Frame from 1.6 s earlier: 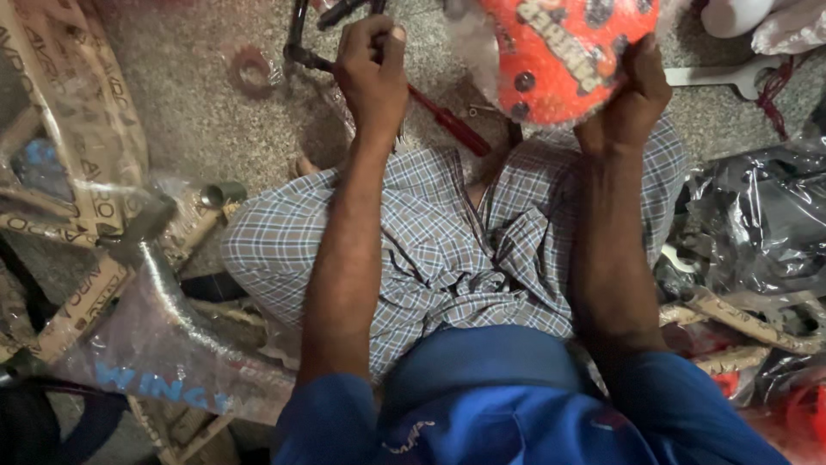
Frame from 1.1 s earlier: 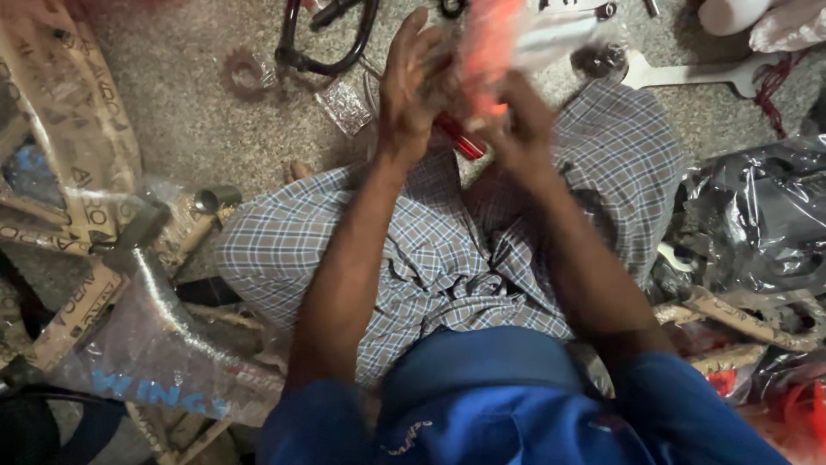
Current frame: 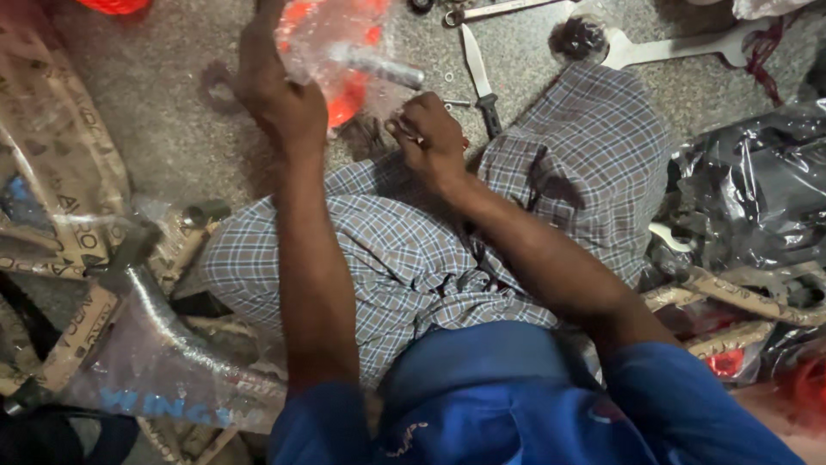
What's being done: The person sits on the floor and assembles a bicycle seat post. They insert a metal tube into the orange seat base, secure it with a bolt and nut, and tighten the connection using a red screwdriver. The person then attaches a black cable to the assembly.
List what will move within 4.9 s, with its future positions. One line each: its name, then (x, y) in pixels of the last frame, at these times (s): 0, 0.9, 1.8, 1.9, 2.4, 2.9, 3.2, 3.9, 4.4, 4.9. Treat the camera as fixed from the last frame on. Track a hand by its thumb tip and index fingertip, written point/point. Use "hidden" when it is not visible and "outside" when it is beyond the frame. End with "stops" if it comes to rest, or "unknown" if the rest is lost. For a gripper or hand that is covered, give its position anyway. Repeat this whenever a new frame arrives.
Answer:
orange bicycle seat with metal post in bubble wrap: (333, 54) (295, 57) (348, 45) (351, 38) (364, 32) (439, 23) (485, 39) (442, 15) (447, 17) (436, 44)
left hand: (293, 44)/(278, 1) (245, 33)/(227, 5) (302, 50)/(284, 26) (310, 53)/(293, 31) (349, 88)/(314, 25) (398, 175)/(360, 101) (373, 70)/outside (394, 53)/(383, 42) (377, 47)/(385, 59) (377, 59)/(384, 43)
right hand: (390, 130)/(403, 125) (476, 66)/(472, 57) (401, 135)/(406, 134) (402, 124)/(400, 115) (463, 52)/(428, 39) (477, 41)/(451, 26) (495, 27)/(451, 20) (463, 89)/(428, 87) (458, 63)/(456, 70) (510, 45)/(472, 36)

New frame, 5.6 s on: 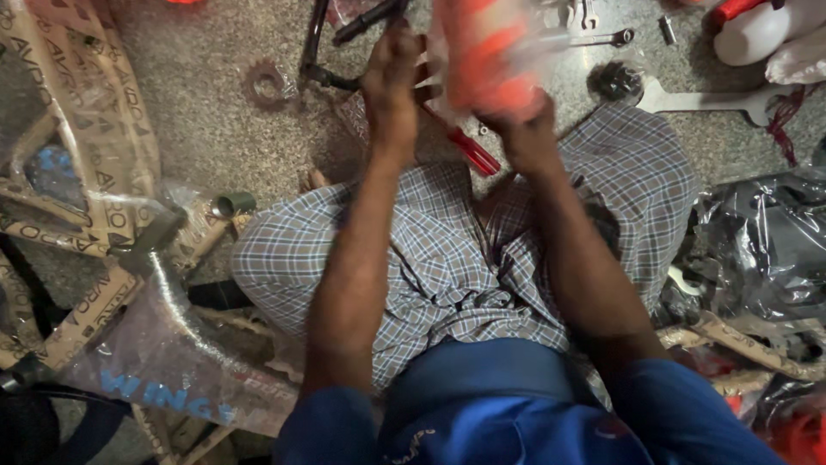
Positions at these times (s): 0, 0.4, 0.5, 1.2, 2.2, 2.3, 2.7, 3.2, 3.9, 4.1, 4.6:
orange bicycle seat with metal post in bubble wrap: (488, 58) (464, 56) (448, 55) (424, 49) (422, 54) (437, 56) (461, 62) (483, 61) (476, 81) (477, 82) (483, 77)
left hand: (418, 50)/(411, 19) (432, 118)/(414, 22) (464, 114)/(438, 61) (381, 61)/(377, 42) (375, 52)/(376, 88) (385, 57)/(393, 60) (406, 62)/(390, 66) (430, 79)/(418, 81) (425, 73)/(411, 79) (423, 70)/(410, 80) (432, 87)/(418, 84)
right hand: (482, 107)/(481, 77) (448, 125)/(448, 92) (449, 128)/(450, 97) (474, 98)/(487, 79) (505, 110)/(506, 94) (524, 107)/(531, 85) (491, 85)/(486, 86) (505, 79)/(507, 74) (533, 113)/(541, 106) (531, 106)/(544, 101) (475, 128)/(486, 121)

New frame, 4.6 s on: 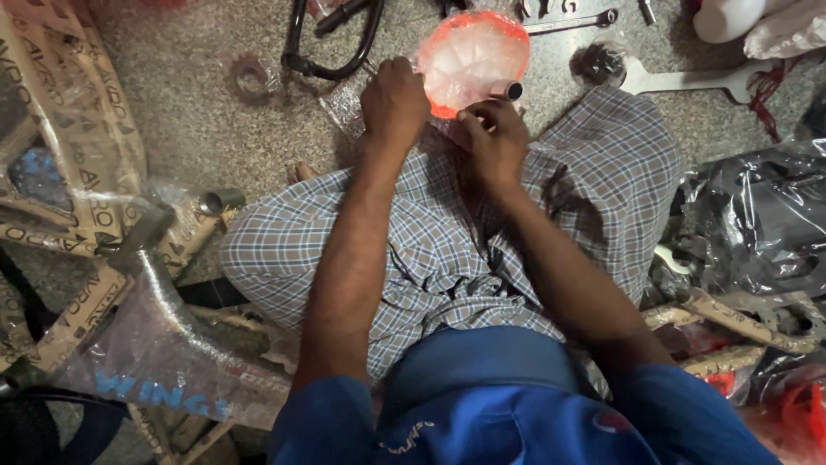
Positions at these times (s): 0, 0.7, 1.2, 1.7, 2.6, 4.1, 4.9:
orange bicycle seat with metal post in bubble wrap: (471, 62) (490, 70) (498, 74) (498, 81) (501, 64) (521, 72) (471, 76)
left hand: (420, 74)/(406, 72) (435, 81)/(420, 93) (443, 76)/(429, 83) (443, 76)/(431, 85) (443, 82)/(441, 98) (444, 88)/(441, 93) (439, 80)/(428, 56)
right hand: (465, 114)/(476, 107) (458, 128)/(468, 118) (471, 128)/(478, 136) (500, 138)/(490, 140) (475, 119)/(468, 130) (460, 113)/(466, 111) (608, 70)/(605, 66)

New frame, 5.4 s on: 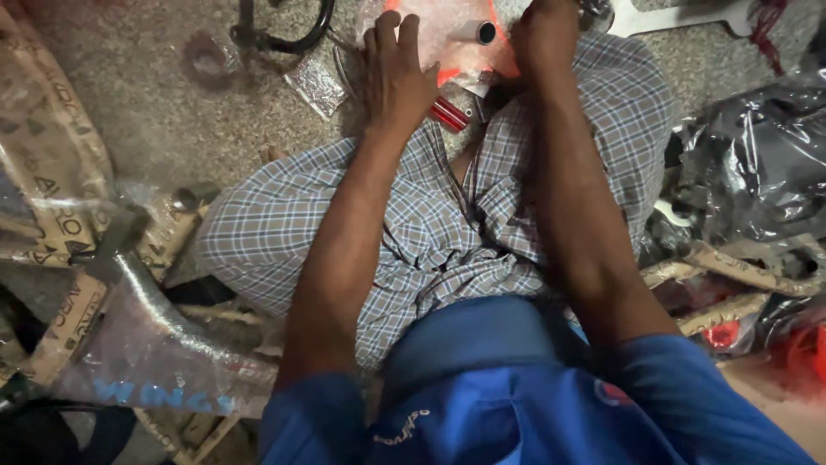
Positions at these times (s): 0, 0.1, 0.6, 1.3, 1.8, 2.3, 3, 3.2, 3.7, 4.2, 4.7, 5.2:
orange bicycle seat with metal post in bubble wrap: (445, 36) (445, 37) (408, 57) (422, 2) outside outside outside outside outside outside stops
left hand: (437, 68)/(416, 18) (437, 69)/(416, 21) (468, 80)/(451, 41) (454, 37)/(417, 0) outside (411, 5)/(383, 7) (459, 41)/(472, 10) (463, 46)/(470, 11) (454, 33)/(460, 21) (457, 30)/(453, 20) (444, 25)/(444, 25) (459, 53)/(456, 19)
right hand: (531, 22)/(531, 17) (526, 24)/(527, 23) (495, 73)/(496, 47) (480, 67)/(494, 58) (465, 66)/(460, 50) (464, 49)/(459, 47) (485, 31)/(468, 50) (483, 34)/(467, 53) (495, 36)/(505, 10) (475, 22)/(484, 16) (456, 41)/(464, 27) (460, 41)/(464, 39)

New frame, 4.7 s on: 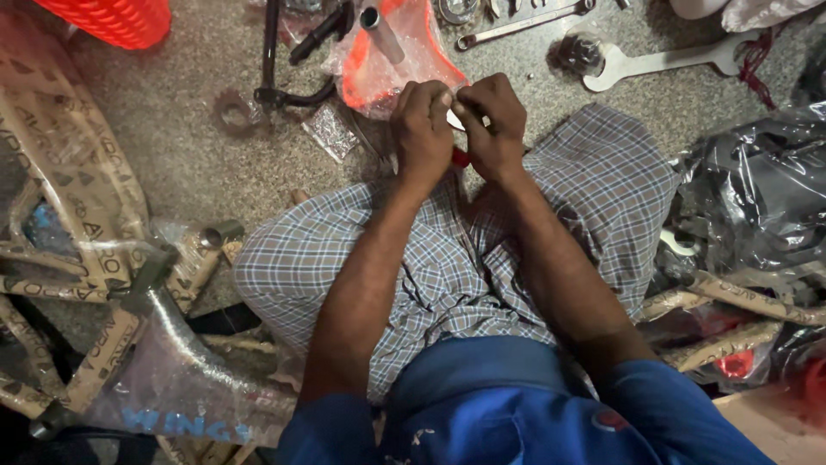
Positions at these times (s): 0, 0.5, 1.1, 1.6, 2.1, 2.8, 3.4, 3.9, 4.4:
orange bicycle seat with metal post in bubble wrap: (394, 58) (397, 56) (379, 63) (387, 72) (376, 57) (381, 60) (462, 159) (504, 238) (502, 243)
left hand: (445, 92)/(444, 93) (459, 119)/(455, 90) (438, 114)/(429, 115) (393, 87)/(370, 54) (375, 87)/(379, 77) (401, 94)/(400, 72) (438, 176)/(447, 153) (465, 248)/(468, 239) (465, 255)/(471, 245)
right hand: (456, 105)/(463, 94) (461, 104)/(464, 102) (589, 67)/(579, 74) (472, 85)/(471, 70) (412, 92)/(411, 77) (400, 116)/(402, 110) (523, 156)/(522, 136) (502, 269)/(497, 258) (503, 253)/(507, 249)

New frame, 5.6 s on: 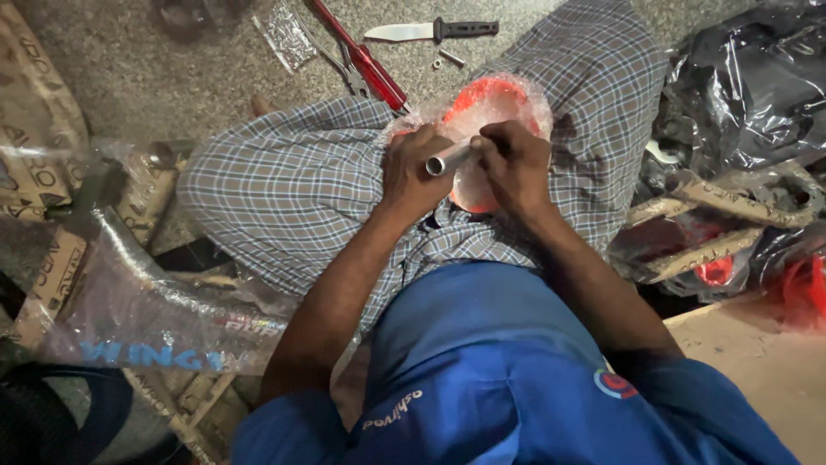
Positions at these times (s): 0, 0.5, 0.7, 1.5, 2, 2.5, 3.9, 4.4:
orange bicycle seat with metal post in bubble wrap: (488, 139) (486, 138) (484, 136) (488, 137) (489, 133) (492, 130) (452, 81) outside
left hand: (459, 157)/(454, 154) (455, 159)/(455, 149) (451, 162)/(456, 151) (453, 159)/(460, 152) outside outside (437, 99)/(430, 90) outside
right hand: (479, 140)/(484, 135) (484, 148)/(488, 138) (483, 152)/(481, 140) (485, 153)/(480, 141) (494, 153)/(488, 139) (494, 149)/(490, 136) (465, 90)/(466, 90) outside

